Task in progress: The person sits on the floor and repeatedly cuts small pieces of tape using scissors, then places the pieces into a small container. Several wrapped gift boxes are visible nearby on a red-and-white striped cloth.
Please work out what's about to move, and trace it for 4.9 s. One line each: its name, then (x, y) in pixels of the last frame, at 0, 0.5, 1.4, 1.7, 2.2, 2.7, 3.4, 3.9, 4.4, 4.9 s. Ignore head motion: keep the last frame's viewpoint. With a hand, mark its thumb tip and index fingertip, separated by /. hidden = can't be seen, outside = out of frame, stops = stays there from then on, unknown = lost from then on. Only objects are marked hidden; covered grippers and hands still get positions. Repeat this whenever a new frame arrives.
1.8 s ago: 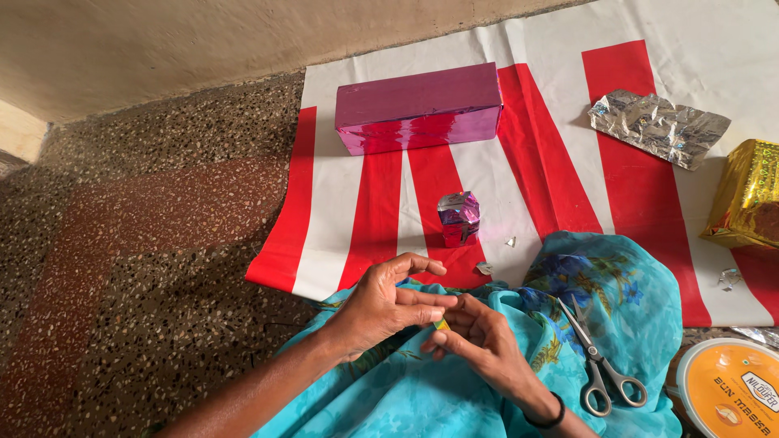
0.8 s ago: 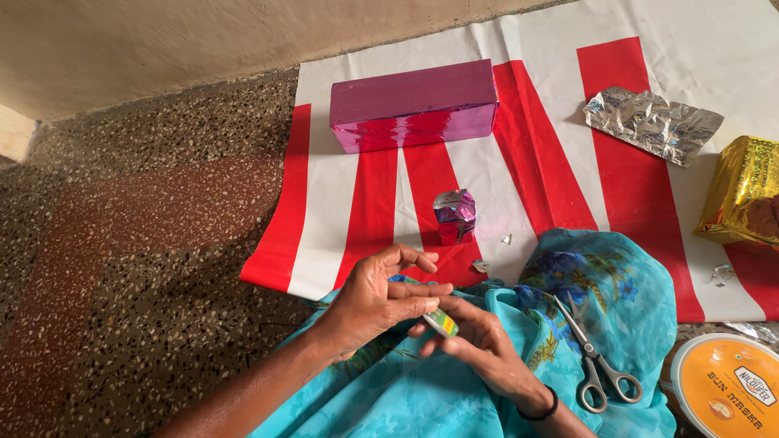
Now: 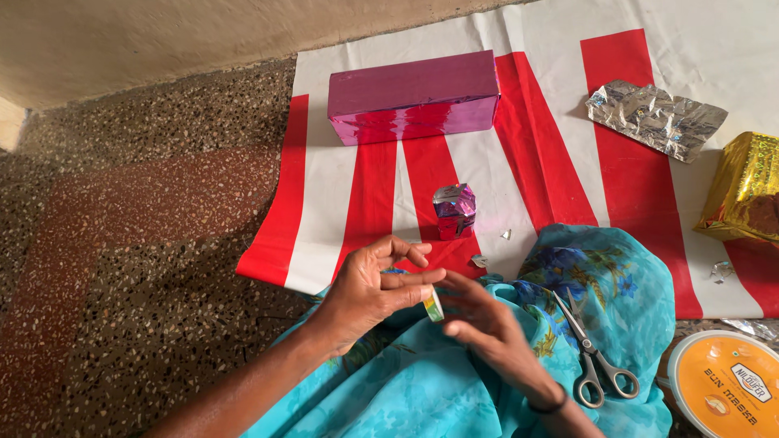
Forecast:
small yellow-green tape roll: (432, 304) (422, 291) (402, 295) (399, 302) (383, 324) (377, 323) (371, 332) (367, 339) (357, 343) (345, 347)
grey-handled scissors: (588, 347) (582, 349) (622, 336) (517, 319) (437, 313) (488, 311) (437, 323) (432, 324) (428, 328) (463, 335)
left hand: (425, 293)/(420, 266) (417, 273)/(415, 252) (409, 276)/(409, 249) (412, 279)/(415, 252) (411, 287)/(418, 266) (411, 287)/(417, 265) (413, 304)/(423, 275) stops
right hand: (447, 326)/(442, 281) (591, 386)/(610, 362) (638, 381)/(644, 340) (537, 347)/(532, 300) (475, 353)/(473, 286) (523, 360)/(522, 291) (491, 360)/(477, 301) (489, 354)/(472, 307) (485, 349)/(468, 305) (511, 368)/(501, 317)

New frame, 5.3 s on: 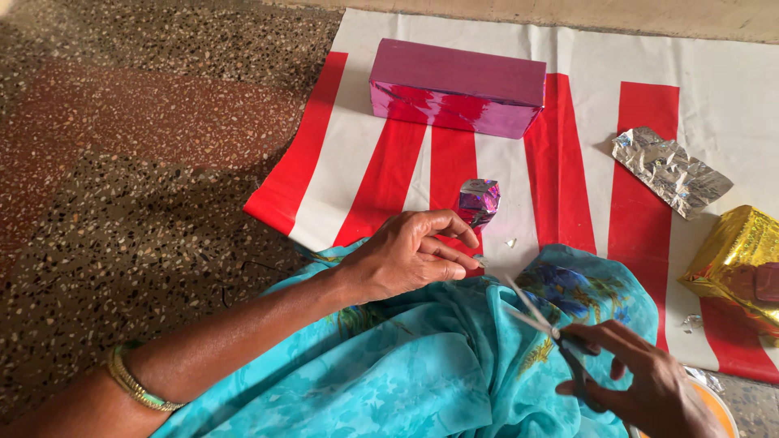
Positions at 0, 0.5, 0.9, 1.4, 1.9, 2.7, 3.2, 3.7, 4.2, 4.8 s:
small yellow-green tape roll: (425, 196) (383, 56) stops
grey-handled scissors: (556, 335) (584, 362) (571, 356) stops
small piece of clear tape: hidden hidden hidden (469, 268) (465, 285) (466, 294) (486, 289) (608, 404) outside outside
left hand: (461, 274)/(471, 248) (457, 232)/(461, 231) (462, 227)/(470, 232) (466, 274)/(477, 239) (465, 282)/(477, 248) (476, 277)/(482, 254) (447, 249)/(449, 234) (421, 260)/(441, 240) (432, 268)/(452, 254) (437, 269)/(452, 257)
right hand: (561, 387)/(571, 332) (589, 407)/(602, 385) (589, 391)/(591, 376) (561, 362)/(568, 325) (473, 296)/(464, 293) (475, 298)/(463, 300) (502, 307)/(491, 305) outside outside outside

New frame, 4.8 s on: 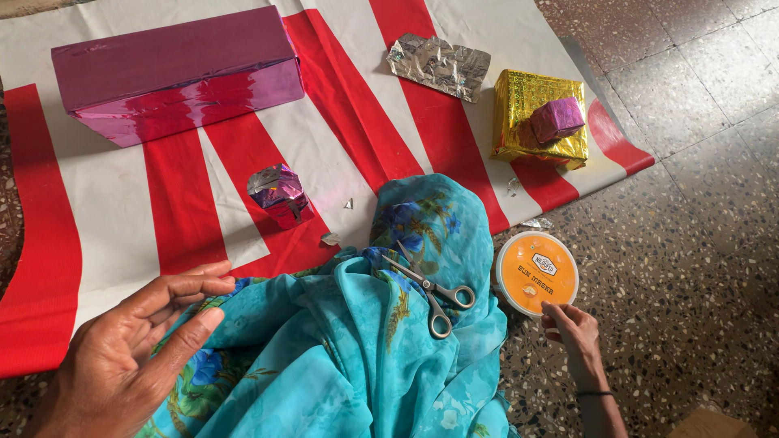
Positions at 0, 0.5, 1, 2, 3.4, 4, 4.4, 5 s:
small purple foil-wrapped box: (279, 195) (279, 195) (279, 195) (279, 195) (266, 202) (267, 201) (264, 201) (270, 205)
left hand: (209, 322)/(226, 295) (210, 326)/(226, 296) (210, 329)/(225, 299) (277, 396)/(289, 368) (261, 213)/(238, 205) (264, 221)/(239, 220) stops
right hand: (549, 305)/(545, 312) (539, 307)/(548, 313) (567, 303)/(582, 303) (334, 168)/(331, 162) (272, 214)/(258, 176) (280, 216)/(259, 175) (284, 215)/(259, 175) (289, 206)/(277, 180)

